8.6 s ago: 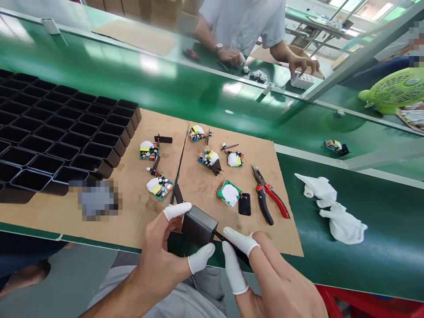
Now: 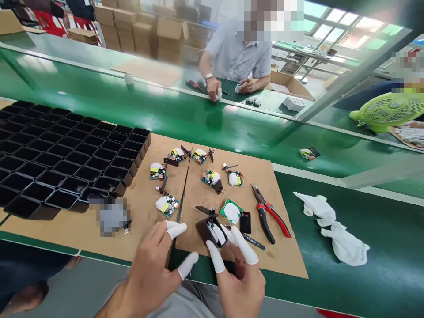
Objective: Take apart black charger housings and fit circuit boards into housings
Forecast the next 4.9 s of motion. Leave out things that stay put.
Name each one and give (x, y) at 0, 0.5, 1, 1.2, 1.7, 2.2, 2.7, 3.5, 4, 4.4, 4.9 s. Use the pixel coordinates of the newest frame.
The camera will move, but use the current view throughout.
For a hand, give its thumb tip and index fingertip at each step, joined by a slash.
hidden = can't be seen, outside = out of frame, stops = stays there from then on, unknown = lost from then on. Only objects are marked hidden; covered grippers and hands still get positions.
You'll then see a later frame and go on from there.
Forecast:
black charger housing: (211, 231) (204, 257) (208, 261) (207, 260) (200, 257) (199, 260) (194, 264) (189, 257) (193, 255) (194, 257) (192, 265)
black tweezers: (250, 239) (250, 239) (250, 239) (250, 239) (240, 235) (243, 260) (228, 277) (217, 275) (217, 272) (218, 272) (233, 251)
left hand: (189, 249)/(185, 227) (213, 269)/(203, 224) (205, 274)/(206, 229) (202, 270)/(204, 231) (209, 278)/(200, 232) (214, 286)/(201, 238) (199, 271)/(203, 245) (172, 258)/(201, 250) (181, 253)/(189, 273) (178, 252)/(196, 254) (203, 283)/(198, 246)
right hand: (212, 246)/(228, 226) (220, 258)/(202, 249) unknown

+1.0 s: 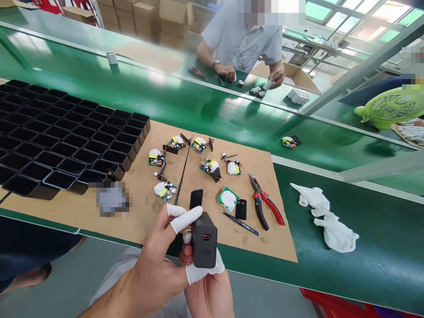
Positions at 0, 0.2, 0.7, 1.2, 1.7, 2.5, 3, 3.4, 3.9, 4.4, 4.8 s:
black charger housing: (204, 240) (204, 240) (197, 237) (195, 239) (191, 243) (187, 238) (191, 236) (191, 238) (189, 243) (196, 244) (187, 236)
black tweezers: (240, 223) (240, 223) (237, 222) (238, 244) (223, 257) (212, 255) (212, 252) (213, 252) (229, 235) (219, 225) (219, 225)
left hand: (201, 253)/(204, 209) (199, 249)/(202, 212) (204, 256)/(197, 214) (209, 263)/(199, 219) (195, 251)/(201, 226) (169, 238)/(198, 231) (179, 233)/(186, 252) (176, 233)/(193, 235) (199, 260)/(195, 226) (205, 279)/(196, 222) (170, 217)/(198, 235)

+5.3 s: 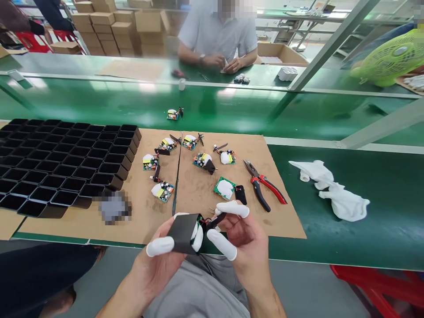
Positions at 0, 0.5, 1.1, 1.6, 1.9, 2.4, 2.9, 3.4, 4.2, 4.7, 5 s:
black charger housing: (186, 233) (189, 243) (181, 242) (182, 237) (190, 218) (191, 220) (193, 219) (192, 221) (195, 219) (198, 211) (197, 212)
left hand: (172, 236)/(185, 216) (194, 267)/(187, 228) (182, 258)/(183, 221) (190, 251)/(190, 224) (196, 228)/(201, 214) (192, 224)/(199, 222) (189, 224)/(197, 222) (187, 225)/(197, 223) (185, 224)/(190, 221) (162, 212)/(175, 208) (161, 212)/(177, 210)
right hand: (201, 234)/(218, 209) (203, 220)/(213, 204) (197, 248)/(192, 212) (199, 226)/(191, 216) (203, 225)/(192, 209) (203, 223)/(186, 209) (214, 225)/(198, 231) (216, 225)/(203, 238) (210, 228)/(194, 225) (207, 221)/(194, 212) (207, 222)/(195, 213)

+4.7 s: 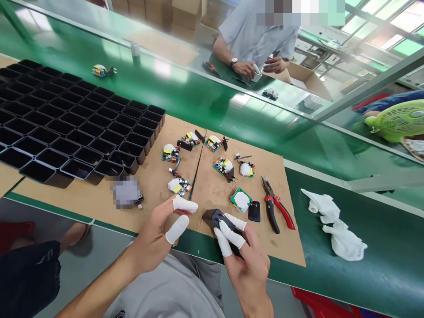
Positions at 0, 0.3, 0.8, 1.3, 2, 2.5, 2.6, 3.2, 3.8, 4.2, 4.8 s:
black charger housing: (216, 222) (216, 223) (213, 220) (215, 222) (212, 222) (212, 231) (212, 231) (209, 224) (237, 237) (221, 228) (253, 142)
left hand: (186, 218)/(195, 214) (186, 217)/(197, 216) (179, 211)/(192, 210) (182, 211)/(192, 211) (186, 216)/(194, 212) (196, 231)/(210, 234) (190, 231)/(208, 236) (189, 222)/(195, 204) (188, 220)/(189, 214) (207, 240)/(211, 213) (251, 149)/(249, 140)
right hand: (222, 233)/(215, 224) (223, 235)/(218, 225) (222, 236)/(223, 222) (218, 233)/(218, 218) (214, 234)/(212, 219) (214, 241)/(210, 226) (215, 241)/(208, 228) (218, 236)/(220, 227) (245, 245)/(251, 233) (224, 234)/(232, 219) (264, 129)/(256, 134)

